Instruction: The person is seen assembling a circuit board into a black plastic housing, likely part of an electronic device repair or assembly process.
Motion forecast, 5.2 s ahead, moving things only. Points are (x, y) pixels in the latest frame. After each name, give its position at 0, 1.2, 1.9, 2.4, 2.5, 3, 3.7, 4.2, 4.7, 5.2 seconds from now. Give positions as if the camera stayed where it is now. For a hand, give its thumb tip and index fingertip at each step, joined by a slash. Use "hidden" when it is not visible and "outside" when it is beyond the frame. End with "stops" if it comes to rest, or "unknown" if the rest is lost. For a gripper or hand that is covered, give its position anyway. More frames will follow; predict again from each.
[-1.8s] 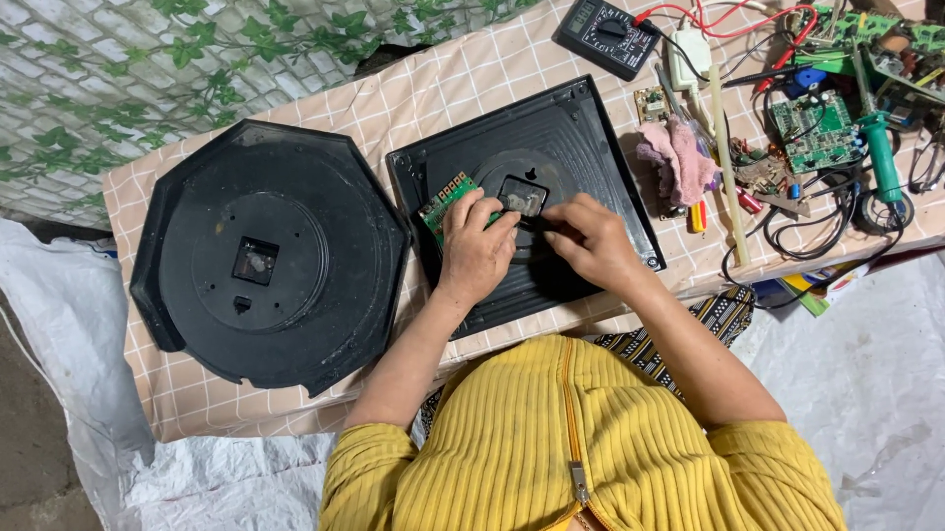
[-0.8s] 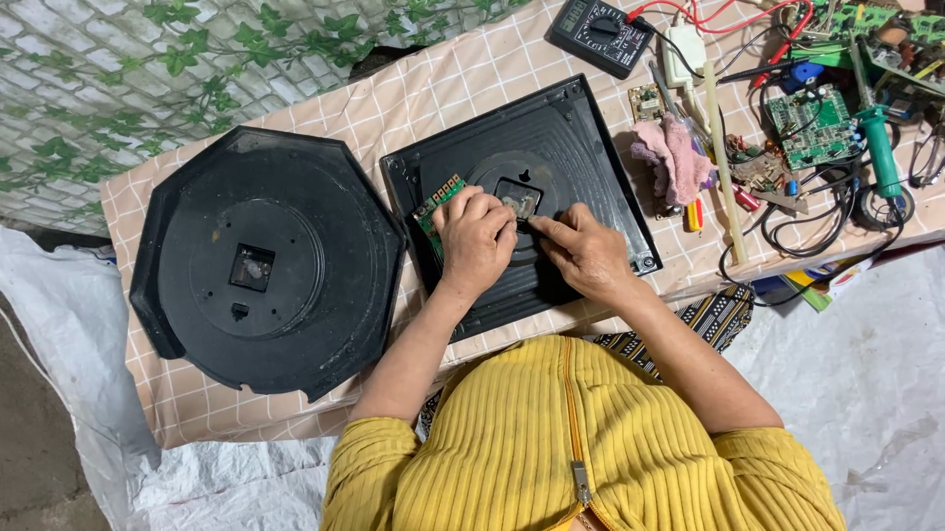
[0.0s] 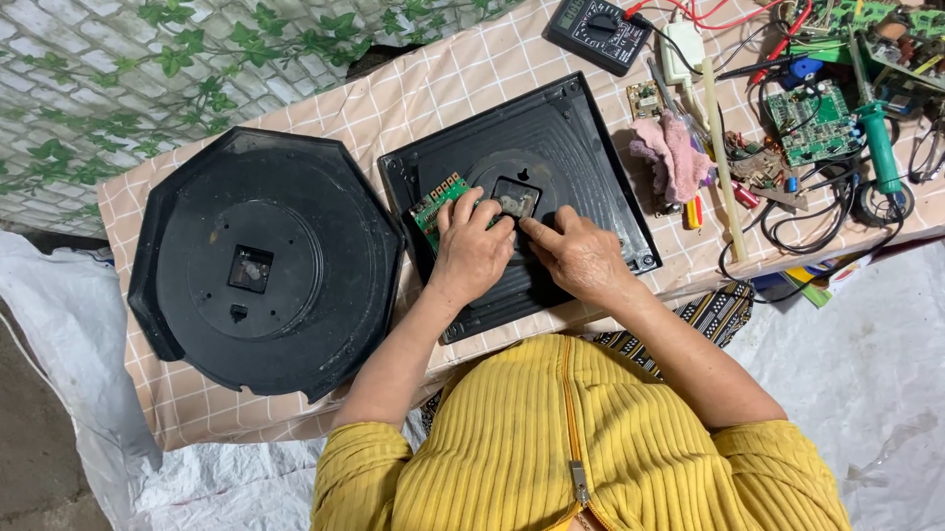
left hand: (514, 231)/(510, 226) (515, 236)/(511, 229) (514, 231)/(514, 226) (516, 232)/(515, 225) (514, 232)/(515, 224) (518, 223)/(513, 229) (519, 220)/(512, 231) (519, 221)/(513, 234) (520, 218)/(515, 231) (449, 212)/(447, 208)
right hand: (533, 244)/(524, 222) (548, 246)/(547, 213) (546, 246)/(545, 218) (547, 245)/(546, 219) (547, 245)/(546, 219) (546, 245)/(546, 222) (544, 243)/(546, 224) (545, 244)/(546, 224) (544, 243)/(546, 222) (542, 243)/(541, 216)

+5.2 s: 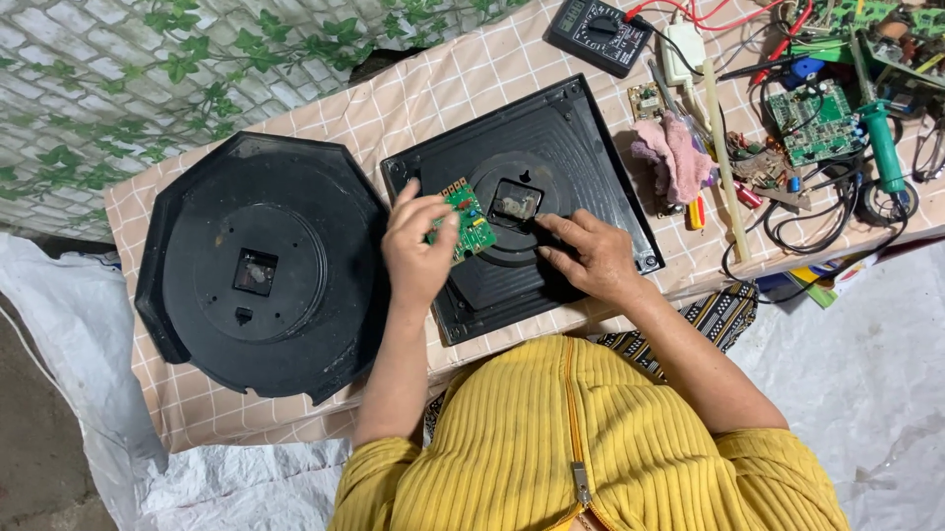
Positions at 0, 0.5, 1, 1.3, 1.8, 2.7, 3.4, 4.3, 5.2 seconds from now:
left hand: (451, 215)/(449, 211) (420, 254)/(399, 223) (423, 239)/(404, 208) (426, 232)/(408, 203) (415, 231)/(393, 199) (437, 237)/(406, 181) (436, 237)/(409, 185) stops
right hand: (543, 246)/(542, 219) (519, 251)/(516, 219) (516, 252)/(518, 223) (517, 253)/(519, 226) (517, 252)/(518, 225) (518, 254)/(519, 226) (517, 253)/(519, 227) (510, 222)/(505, 214) (512, 226)/(508, 217)

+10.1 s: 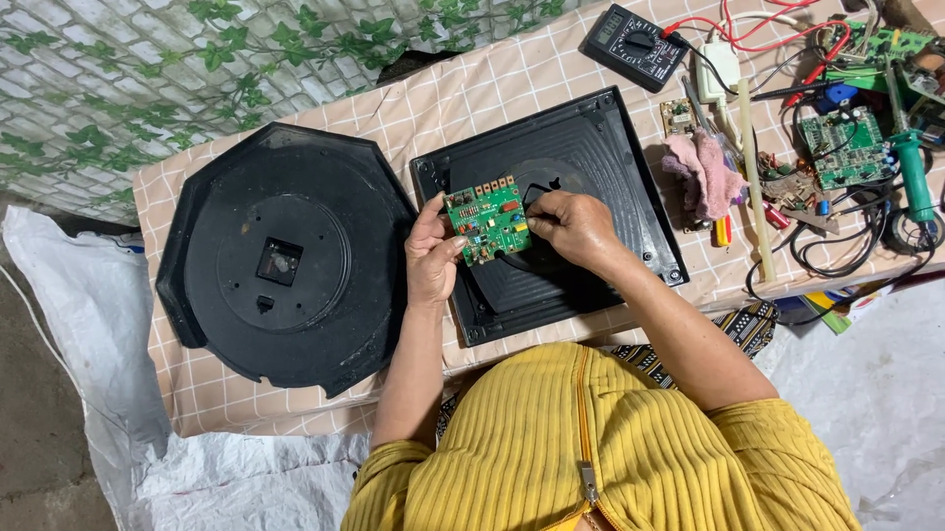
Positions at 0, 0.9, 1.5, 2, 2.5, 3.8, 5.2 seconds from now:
right hand: (530, 219)/(530, 214) (533, 220)/(534, 224) (534, 231)/(533, 225) (534, 237)/(533, 229) (535, 235)/(537, 231) (539, 228)/(539, 223) (552, 228)/(558, 223)

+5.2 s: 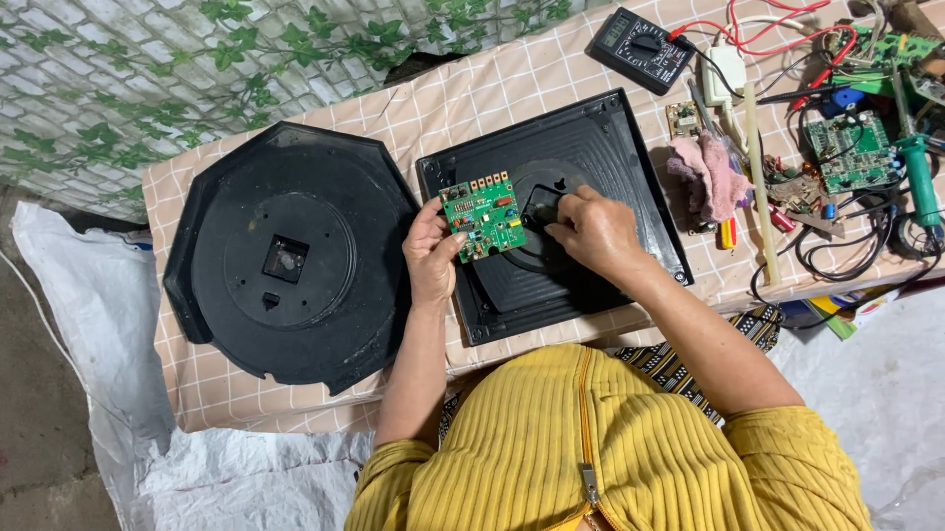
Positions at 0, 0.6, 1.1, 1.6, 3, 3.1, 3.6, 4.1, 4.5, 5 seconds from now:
small green circuit board with copper terminals: (483, 217) (485, 216) (484, 217) (484, 215) (498, 209) (503, 205) (525, 202) (525, 203) (501, 210) (484, 218)
left hand: (468, 235)/(441, 197) (468, 234)/(441, 196) (469, 233)/(443, 196) (469, 232)/(444, 195) (477, 224)/(454, 188) (485, 221)/(460, 185) (514, 217)/(486, 176) (507, 210)/(483, 176) (479, 215)/(459, 189) (465, 224)/(445, 201)
right hand: (558, 229)/(564, 224) (553, 230)/(565, 222) (553, 230)/(565, 225) (555, 229)/(560, 220) (549, 218)/(544, 209) (556, 216)/(551, 211) (570, 213)/(567, 193) (562, 209)/(564, 210) (552, 216)/(547, 206) (542, 220)/(531, 210)

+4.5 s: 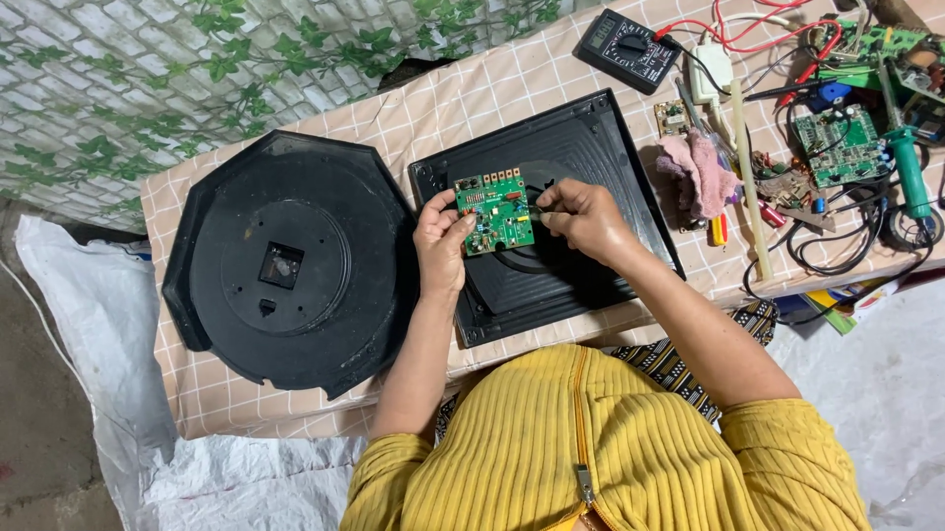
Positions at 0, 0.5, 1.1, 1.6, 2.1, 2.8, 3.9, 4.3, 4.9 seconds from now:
left hand: (473, 217)/(453, 192) (460, 226)/(440, 204) (491, 231)/(488, 215) (493, 229)/(494, 215) (489, 220)/(494, 214) (491, 227)/(498, 215) (493, 225)/(497, 210) (495, 225)/(499, 212) (509, 225)/(499, 215)
right hand: (545, 216)/(540, 206) (536, 220)/(524, 211) (530, 218)/(517, 209) (535, 214)/(518, 215) (523, 212)/(518, 210) (533, 211)/(533, 219) (532, 217)/(532, 226) (550, 226)/(556, 223) (561, 230)/(559, 223)

